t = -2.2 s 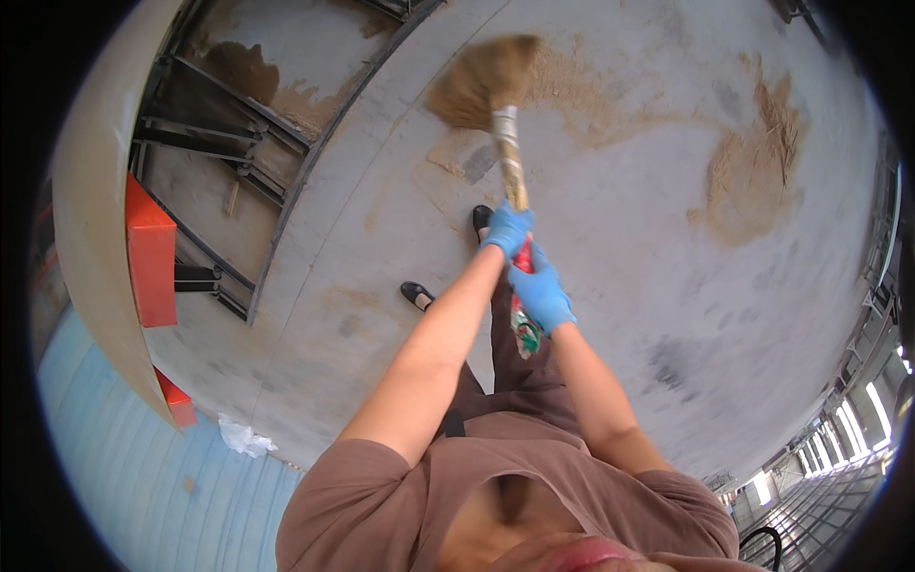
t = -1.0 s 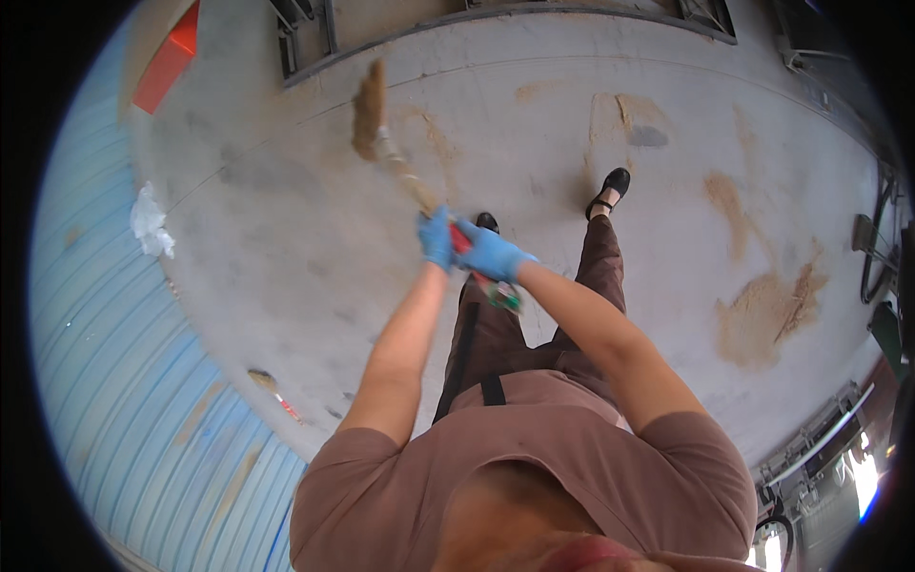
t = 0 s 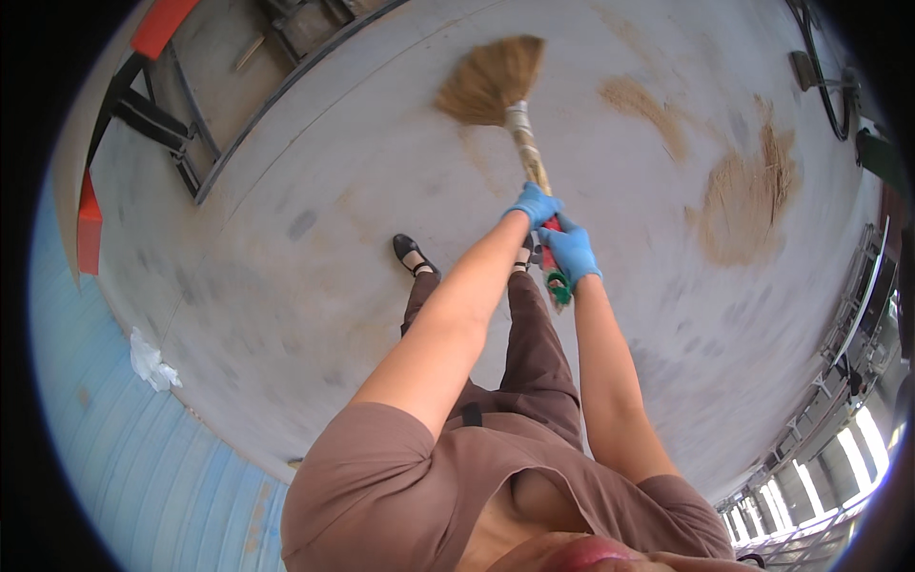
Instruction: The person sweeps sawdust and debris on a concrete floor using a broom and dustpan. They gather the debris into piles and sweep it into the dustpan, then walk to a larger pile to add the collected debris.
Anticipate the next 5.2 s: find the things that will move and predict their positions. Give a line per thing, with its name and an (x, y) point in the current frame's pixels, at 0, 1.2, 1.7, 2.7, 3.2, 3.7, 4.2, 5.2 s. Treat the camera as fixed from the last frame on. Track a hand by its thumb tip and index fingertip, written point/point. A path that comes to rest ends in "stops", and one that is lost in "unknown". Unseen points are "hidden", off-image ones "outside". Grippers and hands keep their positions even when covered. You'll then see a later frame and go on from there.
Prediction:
straw broom with red handle end: (528, 150) (323, 313) (478, 249) (372, 331) (607, 272) (719, 267) (586, 148) (773, 217)
left hand: (558, 200)/(541, 194) (355, 315)/(356, 317) (525, 302)/(510, 286) (416, 333)/(418, 332) (629, 322)/(622, 322) (707, 333)/(689, 313) (588, 194)/(580, 195) (758, 261)/(754, 261)
right hand: (543, 230)/(545, 215) (368, 360)/(365, 337) (505, 355)/(507, 331) (418, 384)/(418, 365) (638, 361)/(636, 345) (708, 364)/(707, 346) (637, 242)/(621, 222) (784, 264)/(776, 261)

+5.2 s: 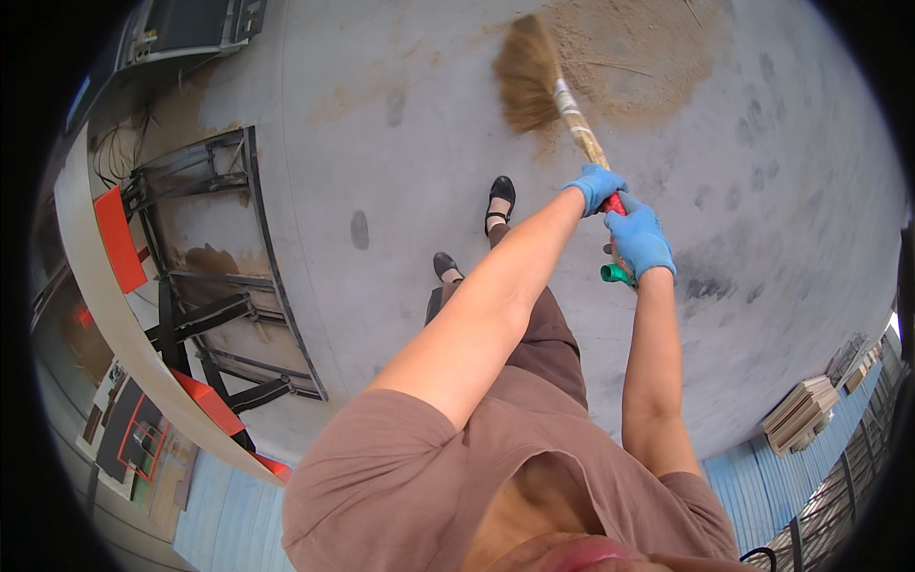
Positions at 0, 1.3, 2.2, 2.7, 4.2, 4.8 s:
straw broom with red handle end: (578, 126) (328, 114) (314, 9) outside (554, 153) (610, 31)
left hand: (624, 185)/(619, 189) (397, 142)/(394, 147) (365, 45)/(346, 49) outside outside outside
right hand: (615, 215)/(610, 207) (362, 162)/(372, 163) (348, 43)/(355, 42) outside (481, 169)/(492, 172) (589, 16)/(581, 13)

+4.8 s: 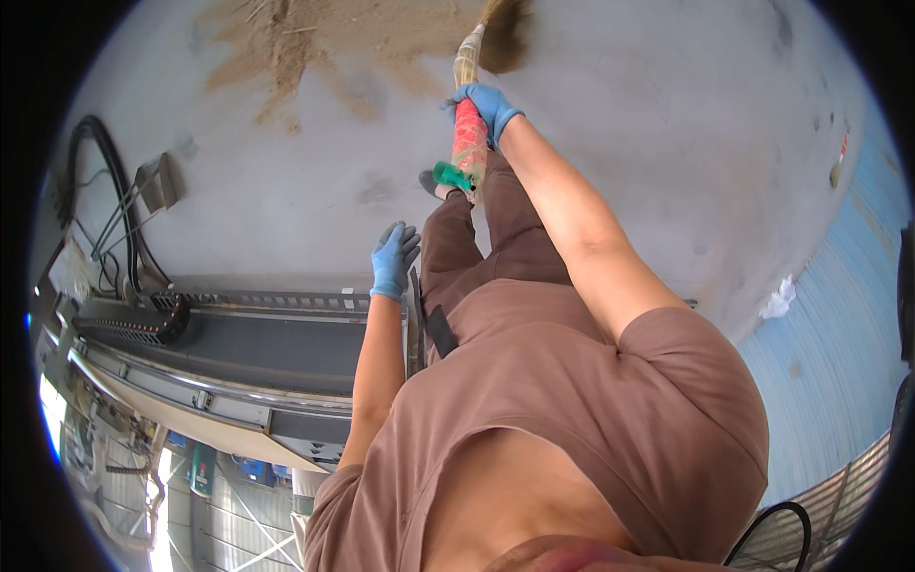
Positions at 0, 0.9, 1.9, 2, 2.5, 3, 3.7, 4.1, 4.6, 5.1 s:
straw broom with red handle end: (467, 71) (443, 180) (248, 118) (232, 132) (129, 157) (146, 144) (160, 158) (195, 176) (233, 144) (268, 108)
long-handled metal dustpan: (153, 186) (153, 186) (153, 186) (153, 186) (153, 186) (152, 189) (138, 191) (146, 191) (190, 188) (173, 177)
left hand: (400, 228)/(400, 223) (269, 273)/(274, 267) (139, 266)/(142, 272) (126, 264)/(128, 273) (102, 250)/(104, 267) (104, 242)/(106, 248) (97, 228)/(96, 233) (91, 264)/(91, 272) (108, 252)/(105, 259) (110, 233)/(107, 238)
right hand: (456, 94)/(452, 100) (433, 188)/(429, 190) (259, 159)/(270, 162) (241, 178)/(254, 176) (134, 187)/(145, 186) (146, 163)/(160, 147) (160, 221)/(176, 196) (204, 194)/(212, 191) (256, 199)/(260, 181) (286, 142)/(288, 131)

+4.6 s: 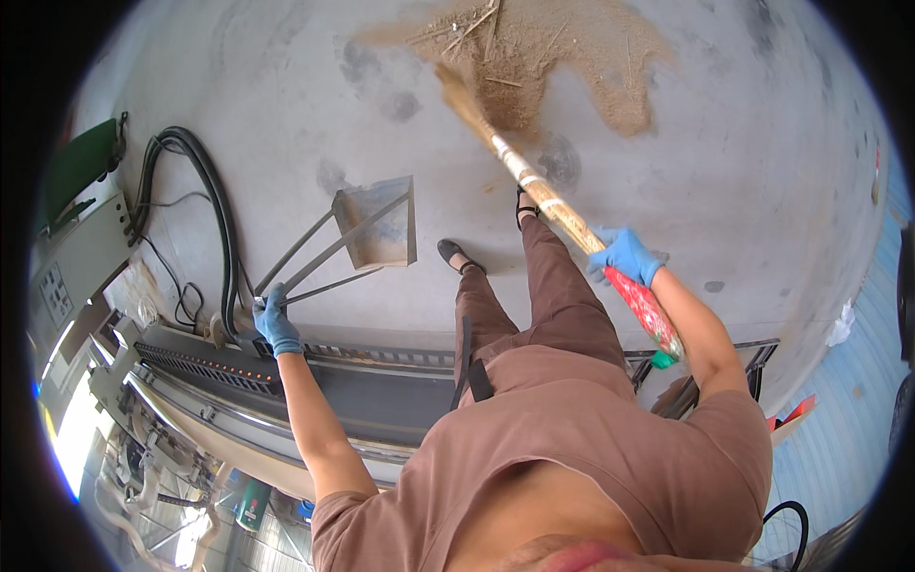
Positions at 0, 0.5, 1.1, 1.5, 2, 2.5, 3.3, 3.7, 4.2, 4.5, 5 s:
straw broom with red handle end: (543, 194) (555, 165) (624, 172) (660, 151) (589, 113) (593, 75) (501, 79) (580, 124) (684, 119) (662, 73) (534, 96)
long-handled metal dustpan: (370, 229) (349, 212) (390, 115) (408, 107) (469, 74) (520, 57) (494, 62) (508, 62) (482, 53) (451, 66) (417, 80)
left hand: (277, 286)/(269, 295) (293, 261)/(282, 267) (358, 114)/(341, 122) (377, 97)/(368, 95) (460, 59)/(454, 53) (543, 40)/(534, 29) (415, 56)/(416, 61) (431, 70)/(439, 70) (407, 86)/(418, 84) (383, 107)/(395, 102) (338, 128)/(354, 121)
right hand: (591, 259)/(580, 242) (585, 206)/(577, 195) (639, 275)/(651, 247) (635, 178)/(639, 173) (563, 156)/(567, 148) (592, 122)/(590, 123) (455, 177)/(497, 159) (545, 252)/(581, 212) (662, 181)/(678, 165) (644, 93)/(644, 95) (532, 165)/(541, 151)

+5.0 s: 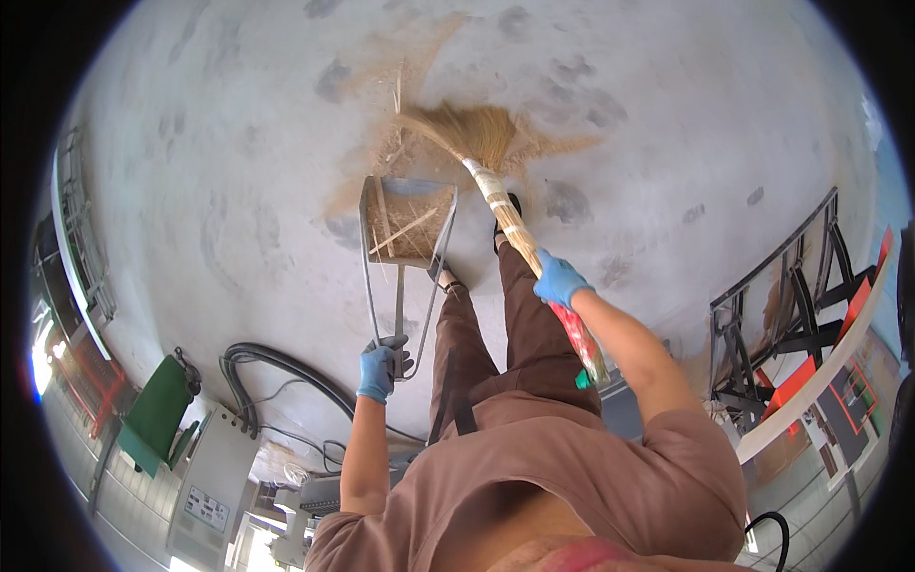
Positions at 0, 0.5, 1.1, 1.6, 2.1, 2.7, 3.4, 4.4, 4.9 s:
straw broom with red handle end: (506, 214) (614, 210) (463, 252) (569, 173) (521, 191) (454, 121) (379, 95) (358, 174) (412, 147)
long-handled metal dustpan: (406, 229) (396, 245) (369, 278) (363, 271) (365, 257) (359, 245) (347, 252) (347, 292) (349, 289)
left hand: (391, 355)/(396, 338) (375, 367)/(382, 351) (355, 372)/(362, 359) (341, 359)/(346, 346) (344, 348)/(347, 340) (346, 328)/(348, 324) (342, 322)/(343, 323) (362, 390)/(360, 386) (359, 384)/(358, 380)
right hand: (543, 284)/(543, 256) (603, 266)/(610, 247) (467, 309)/(469, 294) (556, 225)/(562, 207) (559, 284)/(559, 247) (487, 162)/(484, 145) (417, 130)/(414, 108) (403, 173)/(403, 161) (507, 158)/(475, 139)

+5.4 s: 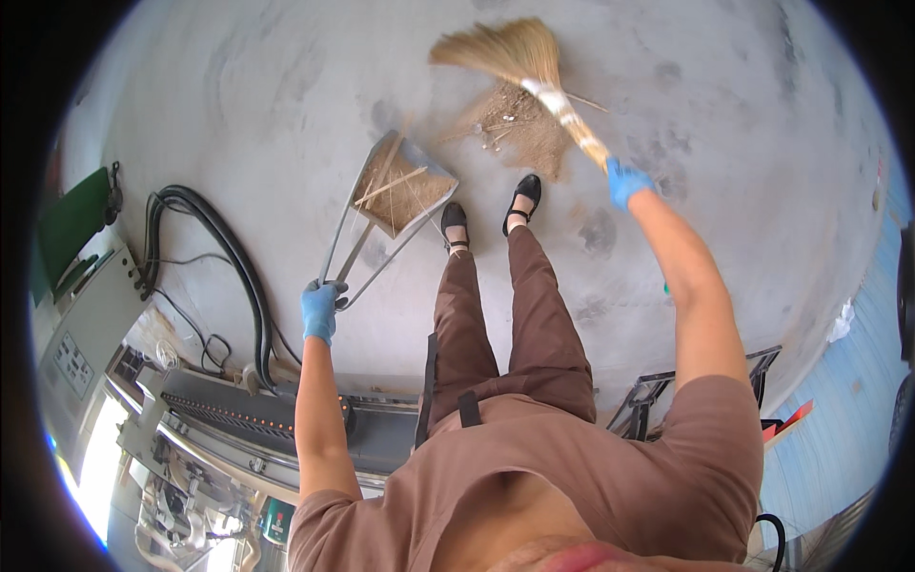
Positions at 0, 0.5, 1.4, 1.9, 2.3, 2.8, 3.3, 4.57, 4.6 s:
straw broom with red handle end: (573, 124) (616, 205) (554, 208) (525, 222) (534, 269) (490, 236) (436, 227) (487, 270) (486, 271)
long-handled metal dustpan: (399, 192) (411, 192) (483, 158) (511, 137) (490, 136) (456, 149) (435, 143) (373, 140) (371, 140)
left hand: (334, 288)/(336, 281) (354, 237)/(350, 233) (421, 164)/(419, 161) (463, 136)/(463, 134) (393, 138)/(393, 137) (397, 136)/(390, 134) (390, 140)/(384, 138) (290, 157)/(285, 160) (291, 156)/(286, 159)
right hand: (613, 178)/(613, 162) (630, 290)/(639, 259) (540, 276)/(538, 258) (517, 287)/(513, 277) (503, 361)/(523, 324) (446, 277)/(456, 264) (411, 285)/(409, 273) (475, 349)/(488, 329) (470, 353)/(485, 332)

